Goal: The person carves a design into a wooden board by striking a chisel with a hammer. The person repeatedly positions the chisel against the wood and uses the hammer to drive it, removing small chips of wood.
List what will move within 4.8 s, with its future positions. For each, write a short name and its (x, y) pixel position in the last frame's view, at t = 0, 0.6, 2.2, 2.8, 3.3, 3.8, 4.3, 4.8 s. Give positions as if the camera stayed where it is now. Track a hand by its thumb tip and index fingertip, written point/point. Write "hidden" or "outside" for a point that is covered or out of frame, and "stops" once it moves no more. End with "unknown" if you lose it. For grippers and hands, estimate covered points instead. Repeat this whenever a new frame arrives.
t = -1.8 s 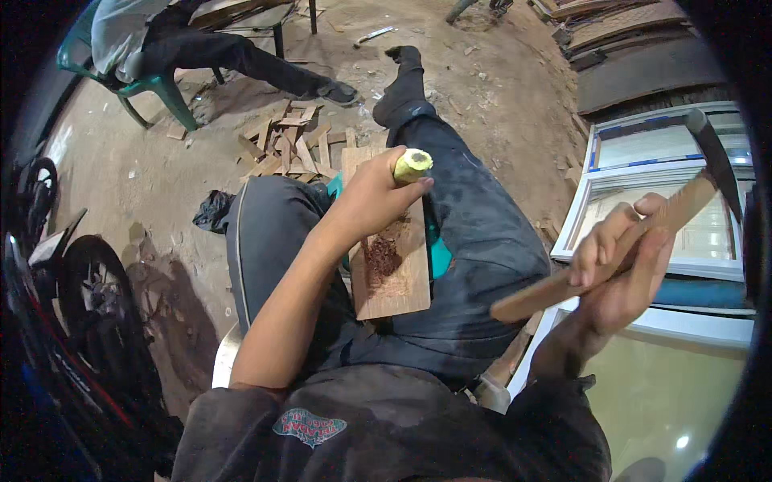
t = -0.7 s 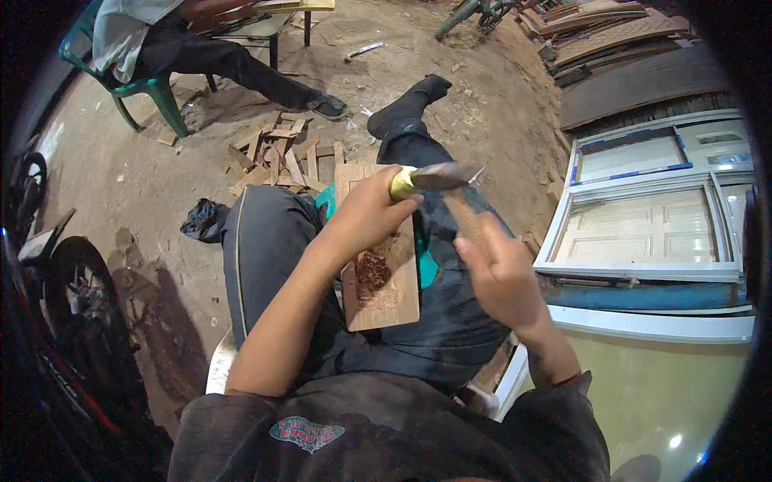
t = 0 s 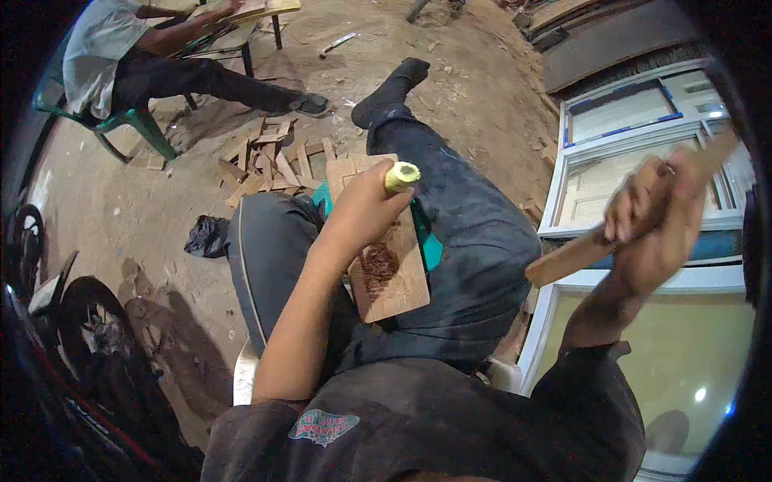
hammer with wooden handle: (669, 193) (599, 177) (360, 223) (353, 216) (350, 223) (364, 227) (375, 207) (434, 175)
chisel with yellow-green handle: (396, 181) (390, 189) (359, 144) (347, 128) (339, 131) (332, 147) (332, 137) (351, 171)
left hand: (411, 193)/(398, 183) (391, 206)/(382, 186) (375, 150)/(381, 167) (363, 136)/(372, 151) (351, 144)/(363, 164) (358, 153)/(356, 162) (354, 147)/(357, 155) (380, 167)/(376, 170)
right hand: (677, 175)/(648, 154) (576, 192)/(558, 195) (724, 367)/(738, 289) unknown

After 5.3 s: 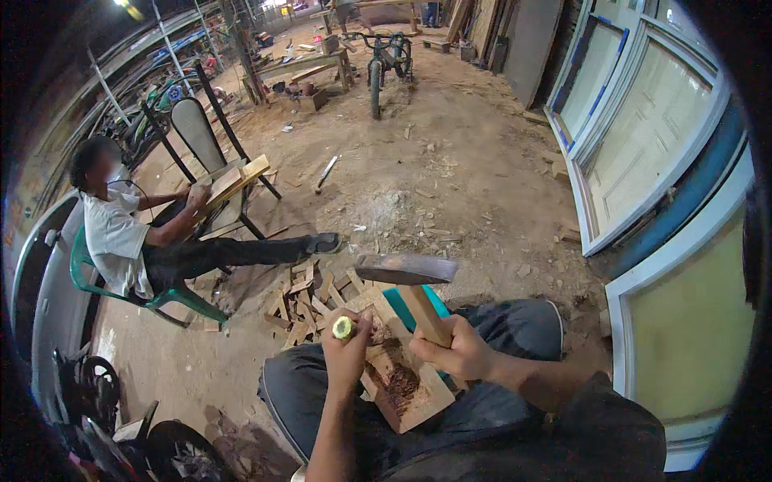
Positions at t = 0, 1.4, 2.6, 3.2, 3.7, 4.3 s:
hammer with wooden handle: (425, 313) (378, 338) (391, 338) (398, 339) (402, 337) (413, 321)
chisel with yellow-green handle: (345, 330) (366, 336) (370, 340) (377, 343) (383, 338) (396, 340)
left hand: (368, 315)/(365, 330) (390, 329)/(387, 332) (395, 331)/(388, 336) (403, 328)/(390, 342) (405, 326)/(397, 337) (408, 343)/(401, 336)
right hand: (411, 349)/(418, 356) (399, 363)/(400, 349) (410, 368)/(409, 363) (418, 370)/(410, 354) (414, 366)/(420, 356) (401, 350)/(407, 329)

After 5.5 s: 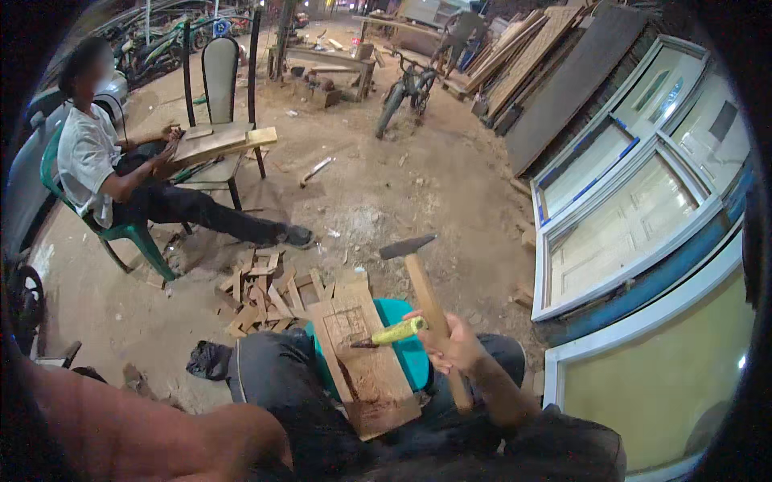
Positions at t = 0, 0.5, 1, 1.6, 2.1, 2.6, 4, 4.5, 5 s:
hammer with wooden handle: (432, 310) (431, 303) (428, 319) (426, 319) (435, 313) (445, 347) (506, 349) (474, 384) (494, 371)
chisel with yellow-green handle: (391, 334) (392, 337) (392, 339) (402, 329) (375, 322) (365, 323) (384, 319) (405, 344) (411, 341)
right hand: (420, 332)/(409, 318) (420, 337)/(409, 323) (414, 340)/(402, 327) (411, 334)/(409, 330) (430, 325)/(420, 318) (437, 347)/(423, 340) (482, 394)/(476, 380) (468, 408)/(462, 403) (477, 401)/(474, 390)

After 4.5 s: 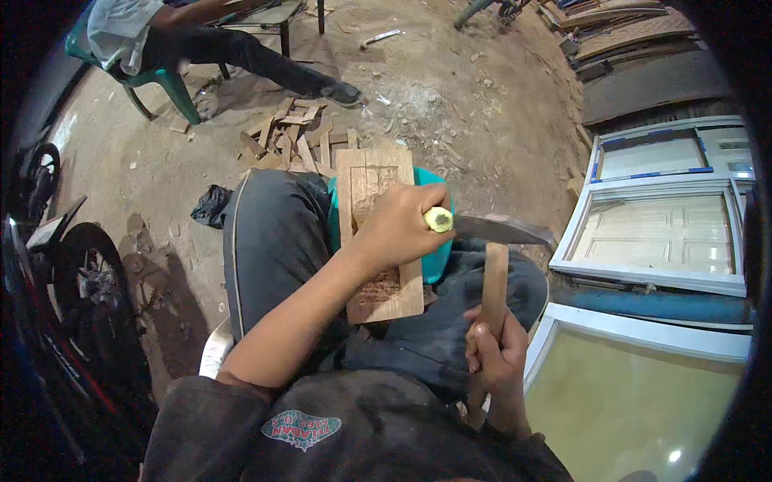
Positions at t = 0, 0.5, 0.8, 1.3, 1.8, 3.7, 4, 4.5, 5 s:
hammer with wooden handle: (493, 299) (519, 294) (496, 292) (475, 294) (477, 280) (666, 247) (524, 207) (467, 204) (477, 213)
chisel with yellow-green handle: (434, 221) (442, 220) (396, 165) (369, 150) (392, 153) (391, 146) (393, 158) (417, 142) (456, 181)
left hand: (448, 225)/(434, 215) (447, 228)/(437, 218) (432, 176)/(411, 179) (408, 149)/(392, 164) (426, 166)/(408, 170) (412, 164)/(402, 162) (411, 173)/(401, 172) (435, 117)/(425, 139) (464, 174)/(446, 192)
right hand: (477, 326)/(472, 316) (489, 321)/(490, 306) (482, 311)/(476, 302) (466, 311)/(458, 305) (472, 291)/(464, 276) (723, 230)/(685, 167) (502, 209)/(492, 211) (450, 178)/(451, 182) (468, 189)/(463, 198)

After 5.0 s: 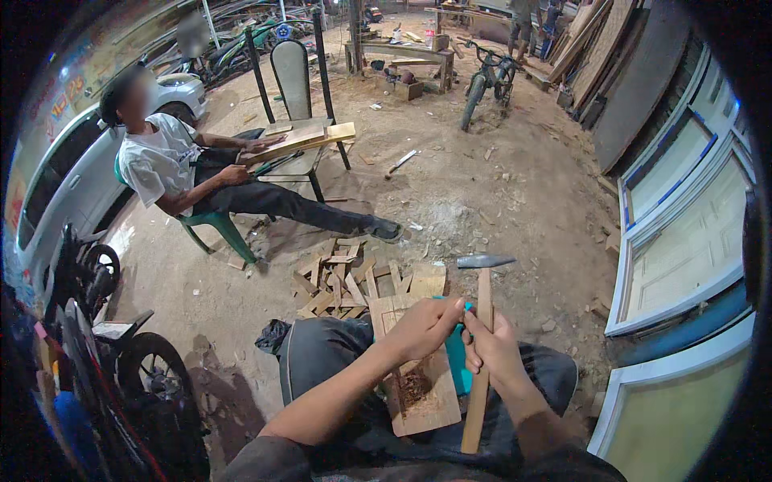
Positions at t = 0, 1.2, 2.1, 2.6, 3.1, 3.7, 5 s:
hammer with wooden handle: (482, 331) (484, 335) (487, 335) (491, 331) (499, 320) (531, 311) (507, 323)
chisel with yellow-green handle: (461, 310) (453, 323) (454, 328) (461, 333) (454, 331) (449, 317) (460, 333)
left hand: (464, 304)/(457, 319) (462, 334)/(462, 311) (461, 337)/(453, 315) (462, 344)/(454, 318) (457, 342)/(459, 319) (453, 328)/(453, 309) (460, 344)/(457, 326)
right hand: (470, 315)/(469, 322) (472, 322)/(473, 325) (474, 326)/(473, 329) (477, 330)/(476, 331) (486, 310)/(484, 317) (516, 290)/(514, 298) (482, 332)/(486, 334)

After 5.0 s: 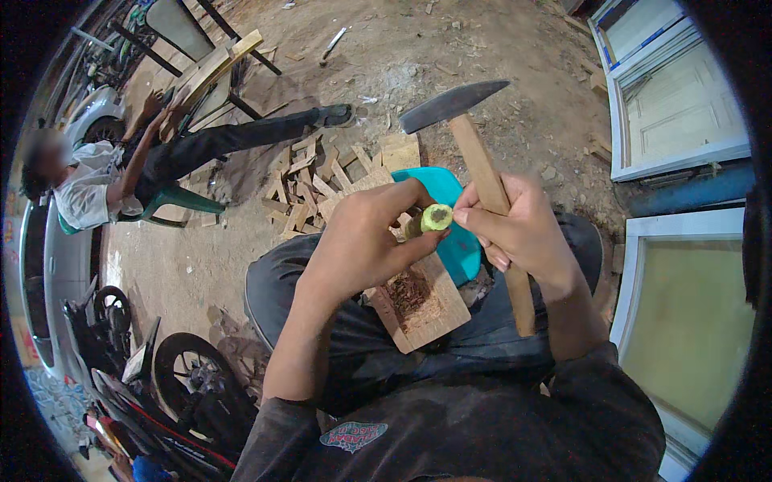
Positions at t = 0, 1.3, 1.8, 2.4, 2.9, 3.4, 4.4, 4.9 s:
hammer with wooden handle: (492, 193) (476, 207) (465, 213) (459, 229) (455, 222) (471, 194) (524, 213) (546, 171)
chisel with yellow-green handle: (428, 221) (416, 226) (411, 241) (406, 244) (399, 242) (431, 196) (433, 193) (444, 198)
left hand: (433, 236)/(422, 211) (417, 241)/(414, 215) (279, 321)/(247, 280) unknown
right hand: (458, 213)/(466, 214) (448, 219)/(452, 221) (418, 228)/(430, 227) (426, 214)/(434, 217) (420, 210)/(431, 211) (443, 170)/(450, 173) (511, 202)/(514, 172) (536, 166)/(538, 124)

